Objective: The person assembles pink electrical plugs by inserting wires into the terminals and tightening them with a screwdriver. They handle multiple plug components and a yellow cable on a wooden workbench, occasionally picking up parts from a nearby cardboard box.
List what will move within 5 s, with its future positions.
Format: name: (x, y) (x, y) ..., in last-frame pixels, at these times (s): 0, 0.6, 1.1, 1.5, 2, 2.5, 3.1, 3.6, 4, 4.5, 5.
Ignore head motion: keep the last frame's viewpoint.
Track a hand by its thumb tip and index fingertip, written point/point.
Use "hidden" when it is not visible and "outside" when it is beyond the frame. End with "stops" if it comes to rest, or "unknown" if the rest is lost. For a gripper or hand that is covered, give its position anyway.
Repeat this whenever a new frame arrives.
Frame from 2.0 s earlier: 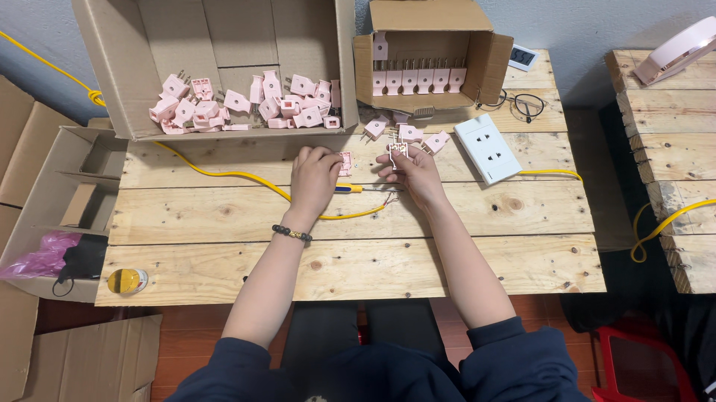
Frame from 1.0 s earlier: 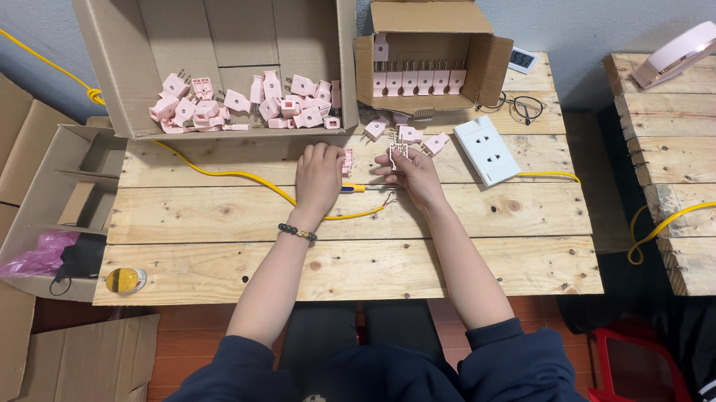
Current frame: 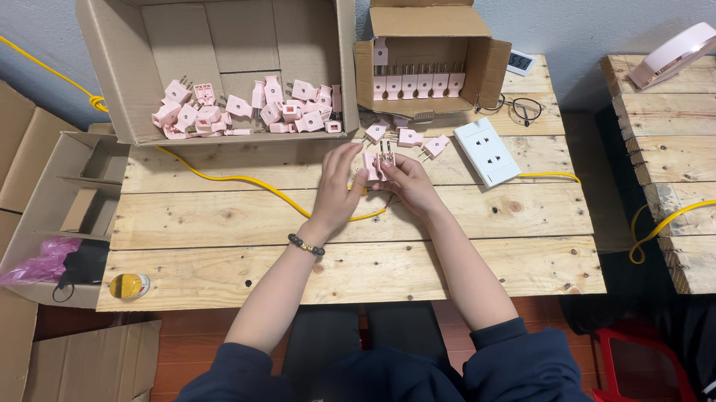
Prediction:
pink two-pin plug: (387, 163) (387, 162) (379, 168) (378, 168) (390, 156) (400, 148) (387, 153) (374, 163) (371, 166) (371, 164) (423, 132)
left hand: (364, 169)/(364, 148) (361, 175)/(361, 147) (373, 183)/(379, 159) (372, 185)/(381, 163) (366, 176)/(370, 154) (356, 178)/(359, 172) (347, 177)/(346, 174) (356, 168)/(351, 152) (362, 169)/(353, 145) (364, 172)/(354, 147) (357, 185)/(366, 171)
right hand: (382, 161)/(374, 163) (380, 162)/(373, 163) (384, 172)/(372, 158) (376, 176)/(368, 161) (383, 159)/(380, 152) (394, 149)/(394, 148) (380, 164)/(383, 151) (371, 176)/(374, 157) (369, 178)/(370, 160) (366, 174)/(368, 158) (414, 138)/(419, 132)

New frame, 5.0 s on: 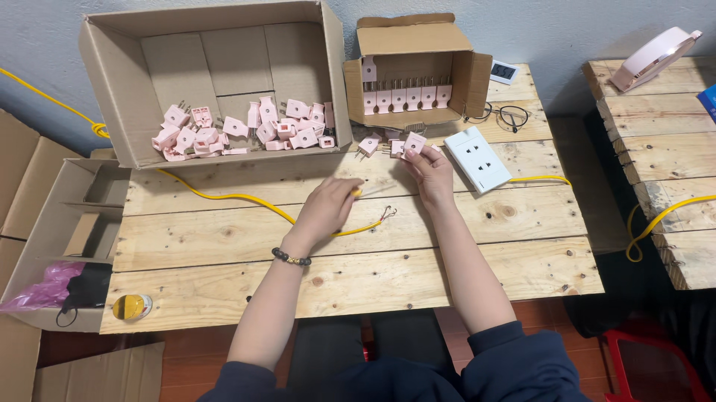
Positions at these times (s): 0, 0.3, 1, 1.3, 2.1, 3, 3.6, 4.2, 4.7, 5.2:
pink two-pin plug: (414, 144) (406, 148) (396, 156) (398, 154) (396, 161) (399, 158) (398, 160) stops
yellow and blue screwdriver: (358, 192) (352, 176) (355, 184) (355, 184) (353, 184) (356, 181) (355, 179) (353, 183) (352, 181) (353, 187)
left hand: (352, 198)/(361, 184) (353, 184)/(345, 172) (353, 186)/(354, 187) (349, 183)/(352, 191) (353, 188)/(347, 183) (356, 187)/(351, 172) (352, 185)/(347, 175) (349, 184)/(345, 173) (341, 178)/(342, 168) (345, 182)/(351, 179)
right hand: (406, 150)/(410, 144) (397, 156)/(403, 148) (388, 169)/(398, 162) stops

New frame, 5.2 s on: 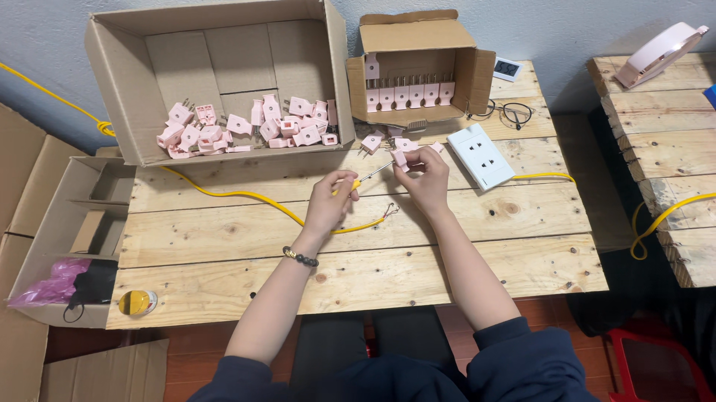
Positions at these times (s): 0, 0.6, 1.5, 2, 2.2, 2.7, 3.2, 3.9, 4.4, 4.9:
pink two-pin plug: (399, 160) (405, 147) (403, 150) (403, 153) (403, 156) (406, 157) (402, 161) (416, 93) (390, 73) (387, 67)
yellow and blue screwdriver: (358, 182) (355, 179) (366, 179) (366, 180) (363, 183) (364, 183) (367, 186) (375, 191) stops
left hand: (350, 178)/(356, 175) (357, 179)/(350, 177) (368, 186)/(365, 175) (362, 188)/(368, 175) (347, 172)/(362, 178) (367, 189)/(365, 178) (366, 194)/(370, 183) (374, 198)/(376, 187) (378, 201)/(382, 191) (377, 199)/(381, 191)
right hand: (395, 164)/(405, 157) (398, 157)/(403, 150) (391, 163)/(402, 153) (397, 164)/(408, 153) (398, 163)/(407, 152) (399, 162)/(409, 152) (397, 167)/(404, 158) (409, 98)/(419, 87) (395, 78)/(394, 69) (396, 78)/(406, 75)

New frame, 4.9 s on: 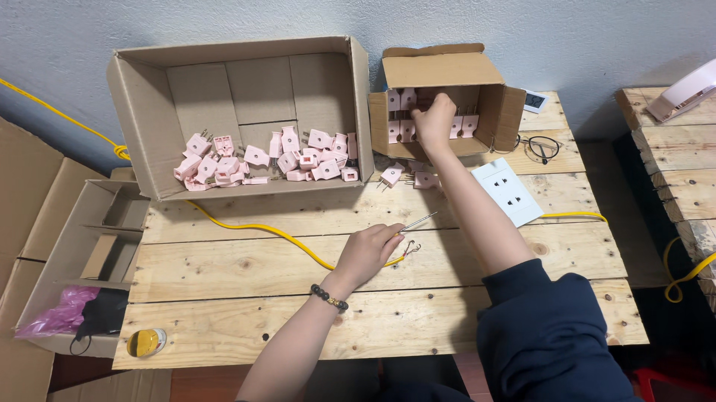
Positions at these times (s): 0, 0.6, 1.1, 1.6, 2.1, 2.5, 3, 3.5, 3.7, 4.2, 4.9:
yellow and blue screwdriver: (402, 231) (372, 218) (363, 213) (423, 281) (389, 220) (391, 222) (388, 221) (387, 223) (388, 222) (380, 220) (379, 222)
pink two-pin plug: hidden hidden (439, 220) (467, 182) (437, 197) (426, 204) (430, 204) (432, 206) (431, 206) (430, 213) (432, 212)
yellow cable: (280, 232) (280, 232) (280, 232) (279, 259) (274, 255) stops
left hand: (400, 238)/(404, 229) (370, 222)/(378, 213) (372, 220)/(359, 209) (418, 292)/(429, 282) (388, 227)/(387, 213) (389, 227)/(390, 216) (387, 230)/(385, 217) (382, 230)/(385, 221) (380, 229)/(385, 220) (370, 219)/(376, 214) (364, 212)/(373, 222)
right hand: (419, 110)/(428, 107) (443, 185)/(443, 174) (438, 230)/(444, 188) (467, 199)/(467, 169) (448, 196)/(430, 186) (437, 204)/(422, 195) (440, 210)/(424, 192) (438, 213)/(426, 190) (437, 212)/(428, 191) (430, 218)/(430, 200) (428, 218)/(434, 194)

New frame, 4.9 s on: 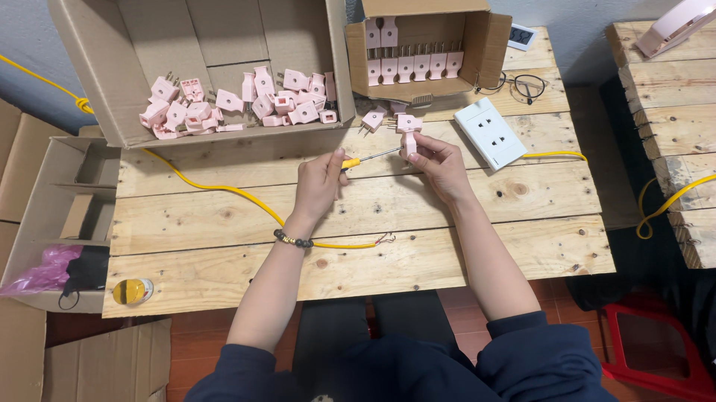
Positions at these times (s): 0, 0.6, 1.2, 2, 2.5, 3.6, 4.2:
left hand: (340, 151)/(350, 163) (348, 164)/(354, 143) (338, 149)/(348, 162) (352, 165)/(348, 148) (344, 158)/(350, 155) (349, 161)/(351, 155) (350, 162)/(349, 147)

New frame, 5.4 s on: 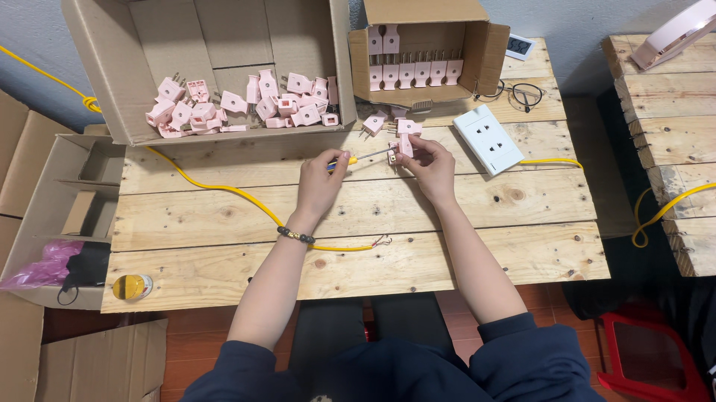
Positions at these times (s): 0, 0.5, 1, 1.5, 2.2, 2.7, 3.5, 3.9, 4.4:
pink plug cover half: (406, 145) (435, 142) hidden hidden (430, 142) (430, 142) (430, 142) hidden hidden
metal plug pin: hidden (390, 175) (390, 175) (390, 175) (390, 175) (390, 175) (374, 184) (405, 152) hidden
right hand: (394, 157)/(409, 137) (428, 151)/(441, 132) (397, 160)/(400, 149) (402, 157)/(404, 149) (393, 168)/(389, 158) (413, 155)/(407, 147) (385, 183)/(387, 178) (419, 150)/(421, 147) (389, 160)/(401, 154)

